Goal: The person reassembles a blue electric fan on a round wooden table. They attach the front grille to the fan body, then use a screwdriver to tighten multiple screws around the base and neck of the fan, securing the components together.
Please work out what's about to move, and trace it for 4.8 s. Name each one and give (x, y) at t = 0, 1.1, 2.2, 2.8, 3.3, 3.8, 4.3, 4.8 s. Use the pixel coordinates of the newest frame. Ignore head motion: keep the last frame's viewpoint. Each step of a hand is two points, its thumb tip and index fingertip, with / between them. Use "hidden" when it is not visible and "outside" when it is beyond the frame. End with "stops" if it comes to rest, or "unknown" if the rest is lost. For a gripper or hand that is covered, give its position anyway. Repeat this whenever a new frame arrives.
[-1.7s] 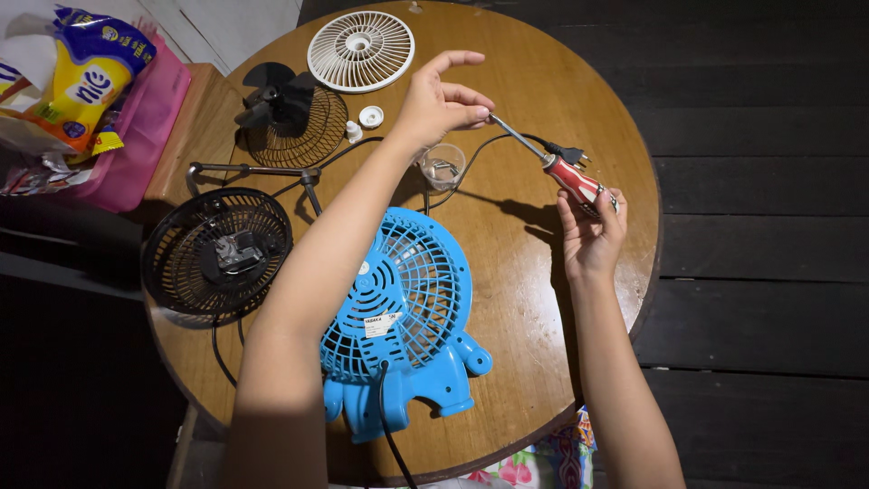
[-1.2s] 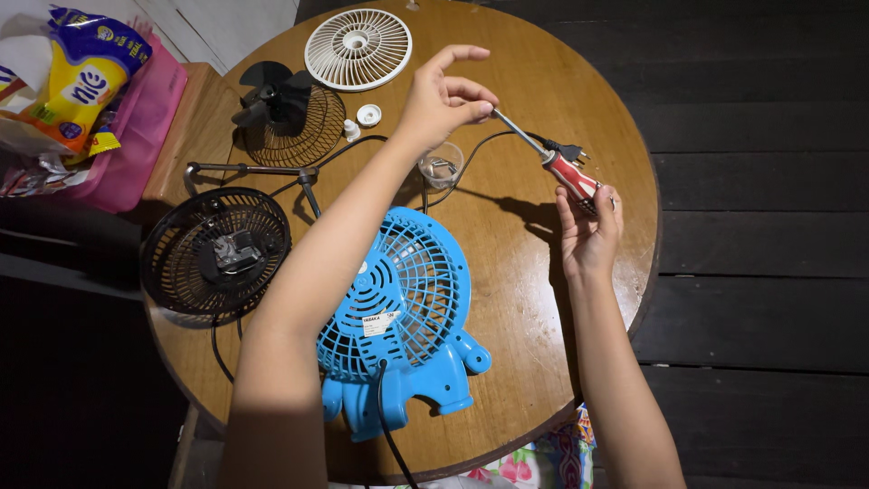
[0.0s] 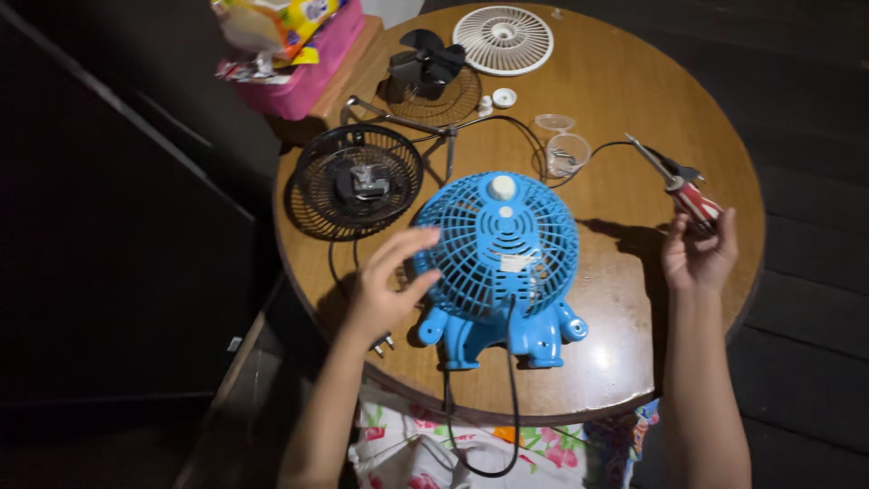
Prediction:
blue electric fan: (498, 261) (544, 273) (533, 283) (534, 279) (534, 278) (528, 268) (519, 251) (519, 256)
stars-and-stripes screwdriver: (686, 194) (711, 344) (669, 452) (602, 418) (534, 348) (507, 287) (505, 297) (525, 332)
small metal screw: (629, 137) (552, 347) hidden hidden hidden hidden hidden hidden
left hand: (438, 272)/(434, 235) (494, 403)/(499, 383) (483, 387)/(491, 368) (485, 386)/(494, 362) (483, 390)/(491, 366) (481, 368)/(488, 350) (520, 342)/(522, 297) (521, 345)/(518, 316)
right hand: (736, 208)/(704, 200) (719, 328)/(771, 329) (711, 473)/(694, 427) (617, 442)/(611, 402) (535, 371)/(552, 348) (498, 307)/(516, 269) (504, 347)/(511, 282) (541, 370)/(550, 304)

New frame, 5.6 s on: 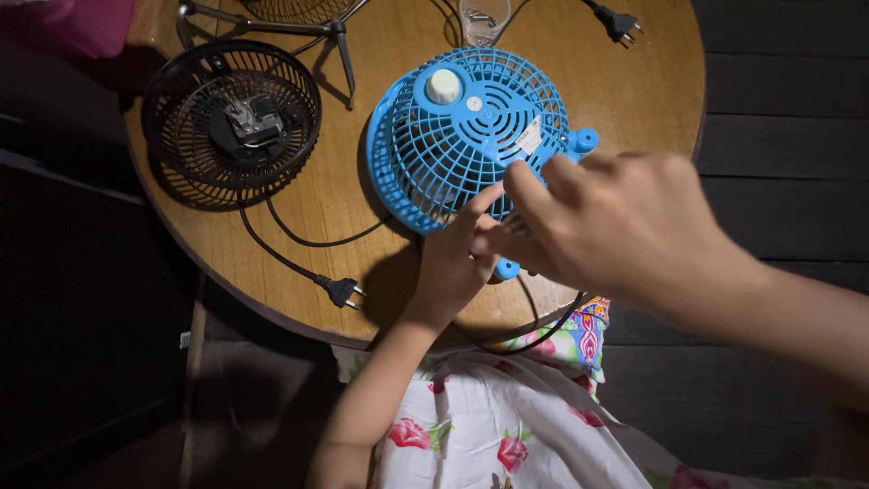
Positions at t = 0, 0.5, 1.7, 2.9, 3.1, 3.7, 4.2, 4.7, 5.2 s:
stars-and-stripes screwdriver: (513, 227) (526, 220) (529, 221) (556, 222) (637, 197) (659, 113) (631, 108) (627, 111) (620, 110)
left hand: (505, 238)/(500, 184) (517, 242)/(494, 194) (504, 240)/(492, 194) (495, 244)/(482, 204) (467, 232)/(447, 200) (414, 189)/(357, 141) (476, 11)/outside (487, 5)/outside (483, 7)/outside
right hand: (503, 238)/(536, 180) (526, 240)/(556, 199) (534, 239)/(553, 196) (539, 242)/(546, 188) (660, 196)/(705, 143) (692, 128)/(671, 113) (665, 118)/(652, 107) (662, 121)/(649, 112) (656, 115)/(643, 108)

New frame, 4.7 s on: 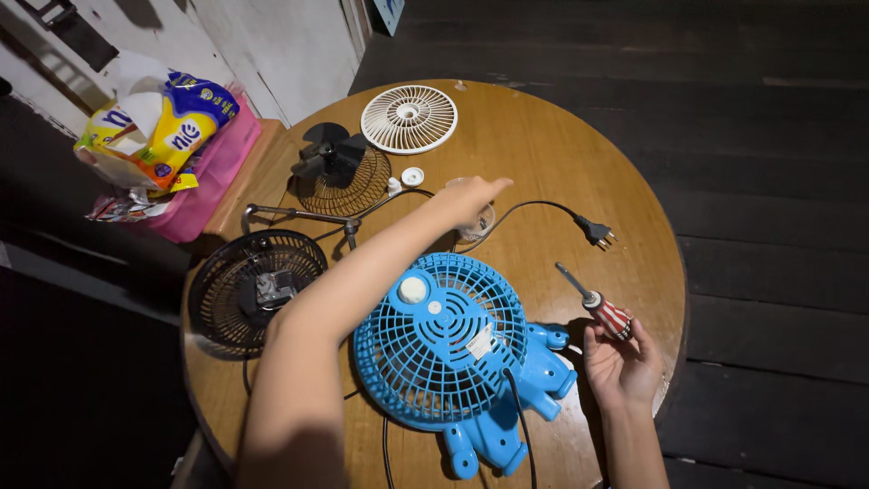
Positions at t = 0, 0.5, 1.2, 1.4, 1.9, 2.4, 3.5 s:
left hand: (476, 220)/(510, 178) (476, 219)/(511, 186) (485, 209)/(508, 190) (484, 210)/(505, 193) (479, 217)/(503, 198) (473, 223)/(497, 200) (421, 295)/(412, 224)
right hand: (638, 324)/(624, 314) (631, 319)/(617, 310) (628, 317)/(615, 308) (628, 316)/(615, 307) (628, 317)/(616, 308) (626, 318)/(613, 309) (643, 343)/(639, 325)

